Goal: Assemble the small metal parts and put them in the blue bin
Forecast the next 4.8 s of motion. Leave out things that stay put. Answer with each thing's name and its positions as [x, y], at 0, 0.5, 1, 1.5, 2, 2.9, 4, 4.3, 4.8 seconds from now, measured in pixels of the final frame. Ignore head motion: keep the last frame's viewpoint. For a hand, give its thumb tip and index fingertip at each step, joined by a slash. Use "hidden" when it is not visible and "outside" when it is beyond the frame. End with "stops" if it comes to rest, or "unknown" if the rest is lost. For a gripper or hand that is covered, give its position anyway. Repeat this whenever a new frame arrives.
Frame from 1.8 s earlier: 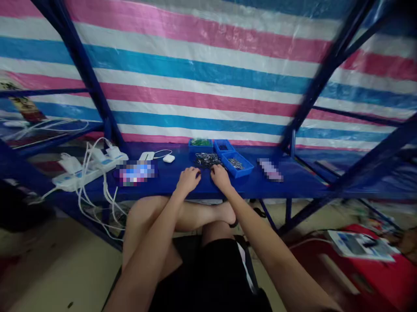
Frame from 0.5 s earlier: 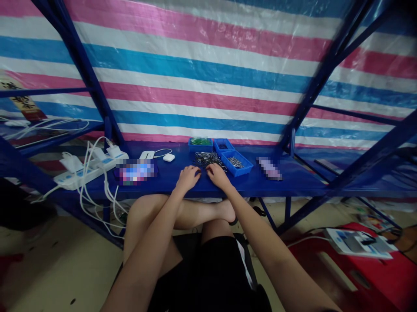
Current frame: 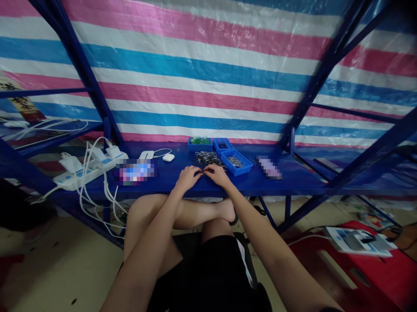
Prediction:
small black and metal part: [203, 172] [202, 171] [202, 171] [202, 170] [202, 173] [202, 170] [218, 144] hidden hidden
right hand: [206, 172]/[203, 171] [205, 172]/[203, 172] [204, 173]/[202, 173] [205, 169]/[203, 173] [203, 173]/[202, 175] [204, 174]/[203, 175] [219, 146]/[219, 146] [211, 155]/[209, 153] [208, 172]/[206, 170]

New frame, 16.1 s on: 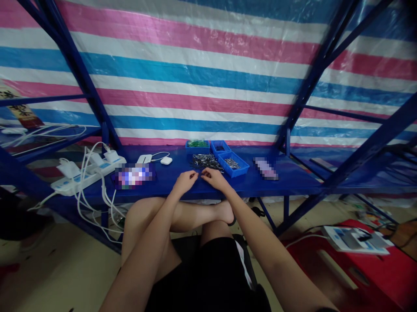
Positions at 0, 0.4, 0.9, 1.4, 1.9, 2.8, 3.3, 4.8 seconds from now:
small black and metal part: [199, 174] [200, 173] [200, 173] [200, 173] [200, 174] [225, 162] hidden hidden
small black and metal part: hidden hidden hidden hidden hidden hidden [205, 164] [201, 172]
right hand: [202, 177]/[201, 174] [203, 174]/[201, 176] [203, 174]/[202, 176] [203, 174]/[202, 175] [203, 174]/[201, 176] [226, 164]/[223, 161] [207, 168]/[204, 165] [204, 173]/[202, 173]

